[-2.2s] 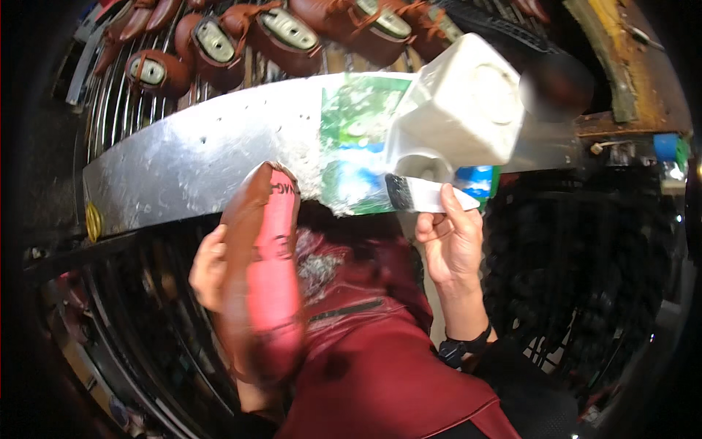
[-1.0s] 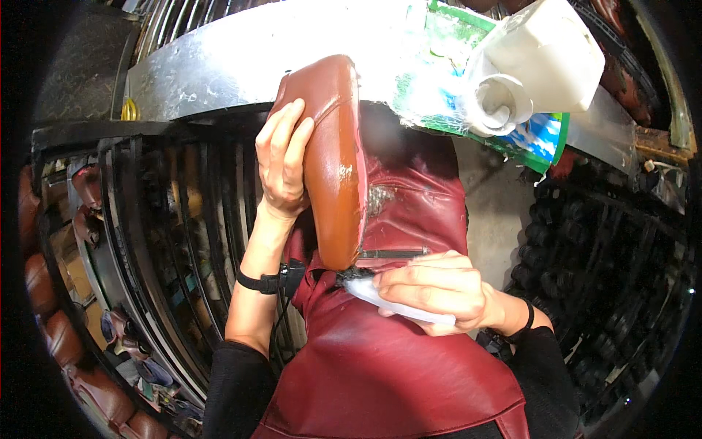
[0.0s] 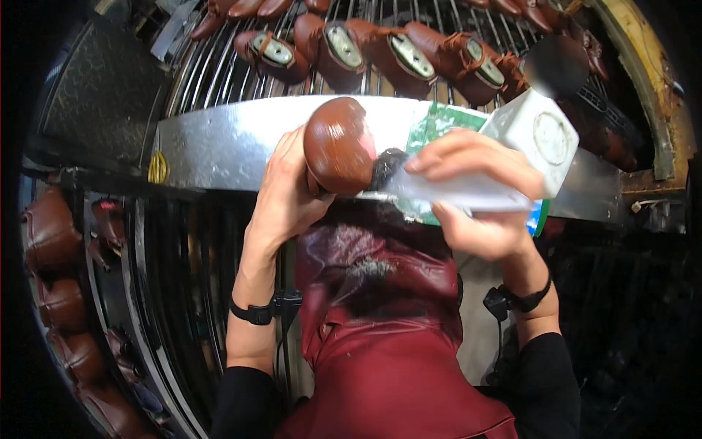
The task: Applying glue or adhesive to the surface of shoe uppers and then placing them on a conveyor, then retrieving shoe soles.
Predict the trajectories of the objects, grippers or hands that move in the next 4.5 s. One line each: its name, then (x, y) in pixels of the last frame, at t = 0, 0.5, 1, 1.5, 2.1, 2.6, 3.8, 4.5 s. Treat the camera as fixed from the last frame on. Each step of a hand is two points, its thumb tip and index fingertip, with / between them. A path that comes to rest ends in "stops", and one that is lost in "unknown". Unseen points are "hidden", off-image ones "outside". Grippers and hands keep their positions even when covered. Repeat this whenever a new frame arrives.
white-handled glue brush: (450, 187) (508, 211) (463, 199) (413, 307) (433, 315) (436, 186) (440, 186) (506, 241)
brown leather shoe upper: (338, 146) (323, 193) (362, 253) (349, 249) (332, 230) (323, 221) (331, 249) (279, 137)
left hand: (336, 181)/(329, 131) (289, 230)/(281, 185) (325, 279)/(326, 236) (314, 245)/(331, 217) (293, 208)/(317, 193) (337, 223)/(323, 195) (279, 225)/(302, 201) (252, 134)/(241, 93)
right hand: (442, 207)/(434, 177) (510, 205)/(508, 201) (493, 187)/(480, 192) (408, 311)/(408, 302) (423, 328)/(420, 309) (428, 210)/(419, 177) (470, 191)/(454, 180) (532, 248)/(518, 248)

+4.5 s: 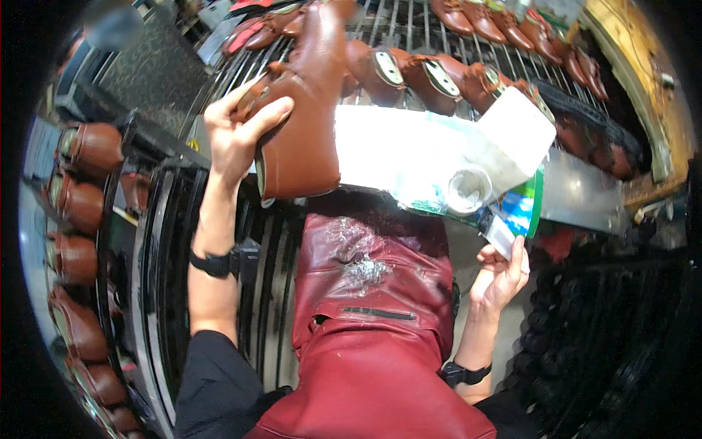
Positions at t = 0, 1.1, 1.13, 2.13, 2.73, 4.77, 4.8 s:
white-handled glue brush: (497, 233) (497, 224) (497, 226) (462, 151) (462, 199) (495, 219) (492, 216)
brown leather shoe upper: (302, 110) (371, 195) (377, 194) (370, 219) (370, 218) (314, 74) (314, 74)
brown leather shoe upper: (90, 148) (90, 148) (90, 148) (90, 148) (90, 148) (133, 140) (127, 161)
left hand: (283, 103)/(281, 76) (334, 227)/(337, 198) (334, 224)/(338, 198) (332, 254)/(332, 213) (333, 245)/(334, 208) unknown
right hand: (523, 239)/(510, 240) (514, 225)/(504, 227) (513, 226)/(504, 227) (474, 145)/(472, 143) (456, 203)/(461, 197) (493, 208)/(492, 204) (491, 208)/(492, 205)

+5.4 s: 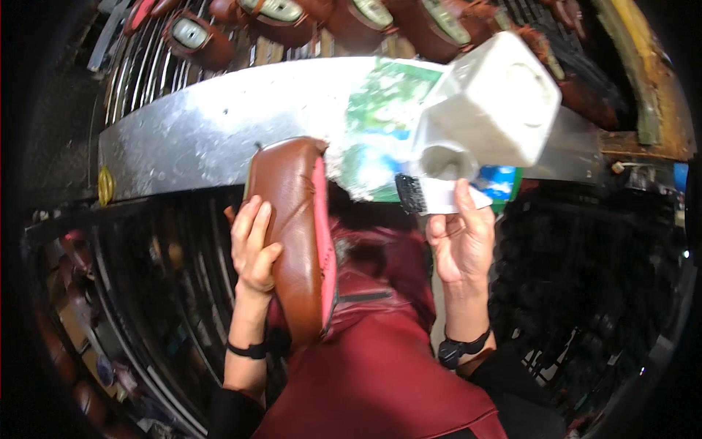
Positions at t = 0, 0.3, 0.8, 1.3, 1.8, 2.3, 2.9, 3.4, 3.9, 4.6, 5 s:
white-handled glue brush: (441, 195) (360, 222) (352, 130) (344, 146) (354, 239) (359, 254) (386, 304) (396, 281) (397, 358) (414, 147) (477, 195)
brown leather shoe upper: (294, 236) (294, 231) (295, 237) (292, 237) (293, 233) (297, 235) (301, 240) (308, 239) (311, 234) (268, 97) (263, 150)
left hand: (280, 238)/(272, 238) (281, 237)/(277, 236) (281, 239)/(277, 236) (281, 239)/(278, 233) (281, 235)/(276, 231) (283, 234)/(277, 227) (288, 229)/(278, 212) (288, 223)/(282, 197) (284, 217)/(281, 179) (276, 169)/(255, 73) (235, 206)/(214, 145)
right hand: (461, 182)/(446, 189) (368, 214)/(365, 206) (352, 123)/(353, 123) (346, 136)/(346, 137) (354, 241)/(354, 233) (361, 252)/(358, 246) (378, 316)/(371, 303) (402, 281)/(395, 263) (393, 377)/(394, 341) (408, 173)/(407, 147) (475, 188)/(475, 181)

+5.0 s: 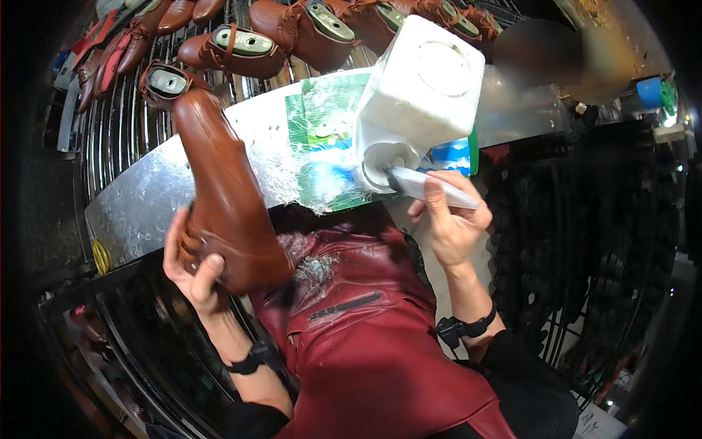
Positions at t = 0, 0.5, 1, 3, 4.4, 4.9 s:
white-handled glue brush: (428, 187) (401, 173) (367, 281) (360, 246) (372, 190) (386, 188)
brown leather shoe upper: (228, 200) (295, 249) (283, 260) (226, 237) (142, 124) (152, 121)
left hand: (216, 254)/(187, 205) (273, 299)/(250, 248) (252, 287)/(252, 240) (259, 245)/(236, 213) (138, 99)/(123, 115) unknown
right hand: (424, 181)/(424, 173) (428, 150)/(407, 162) (370, 283)/(364, 274) (355, 261)/(314, 233) (372, 191)/(375, 182) (406, 173)/(391, 171)

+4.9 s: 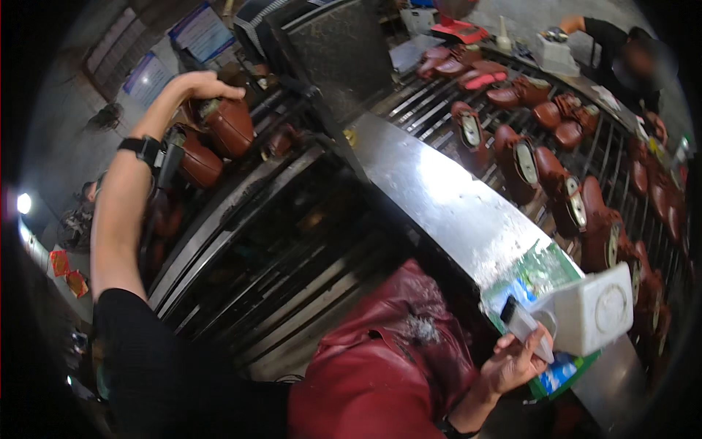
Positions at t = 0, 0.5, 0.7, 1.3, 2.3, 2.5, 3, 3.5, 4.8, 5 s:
white-handled glue brush: (526, 328) (535, 349) (530, 342) (482, 303) (404, 364) (450, 355) (466, 344) (525, 276) (470, 342) (425, 363)
brown leather shoe upper: (225, 121) (257, 147) (357, 205) (420, 283) (426, 284) (428, 286) (450, 282) (482, 215) (439, 292) (436, 287)
left hand: (235, 88)/(215, 83) (205, 140)/(205, 127) (259, 209)/(302, 159) (421, 277)/(425, 270) (433, 272)/(440, 257) (434, 277)/(443, 257) (451, 262)/(471, 228) (455, 243)/(483, 194) (423, 277)/(446, 268) (431, 263)/(449, 260)
right hand: (543, 332)/(537, 325) (534, 345)/(540, 342) (528, 334)/(533, 334) (495, 303)/(491, 299) (394, 371)/(406, 358) (441, 360)/(446, 350) (446, 358)/(467, 341) (515, 280)/(524, 264) (473, 344)/(469, 341) (416, 364)/(425, 358)

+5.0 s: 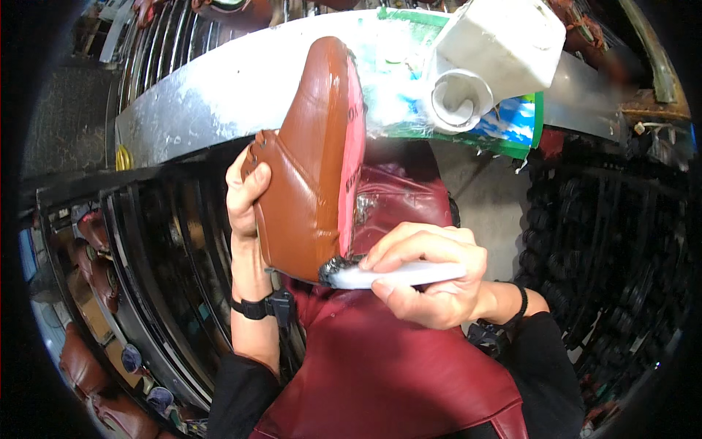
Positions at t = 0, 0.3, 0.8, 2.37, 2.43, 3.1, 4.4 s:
white-handled glue brush: (389, 274) (402, 247) (435, 203) (440, 101) (440, 106) (508, 143) (328, 60)
brown leather shoe upper: (310, 170) (300, 160) (283, 137) (220, 15) (220, 15) (220, 15) hidden
brown leather shoe upper: (69, 357) (69, 357) (69, 357) (69, 357) (69, 357) (70, 299) (284, 171)
left hand: (265, 164)/(287, 134) (251, 150)/(269, 126) (263, 153)/(268, 115) unknown
right hand: (381, 286)/(382, 269) (391, 254)/(391, 239) (437, 239)/(390, 159) (471, 91)/(455, 89) (469, 92)/(452, 89) (516, 141)/(511, 132) (324, 50)/(327, 53)

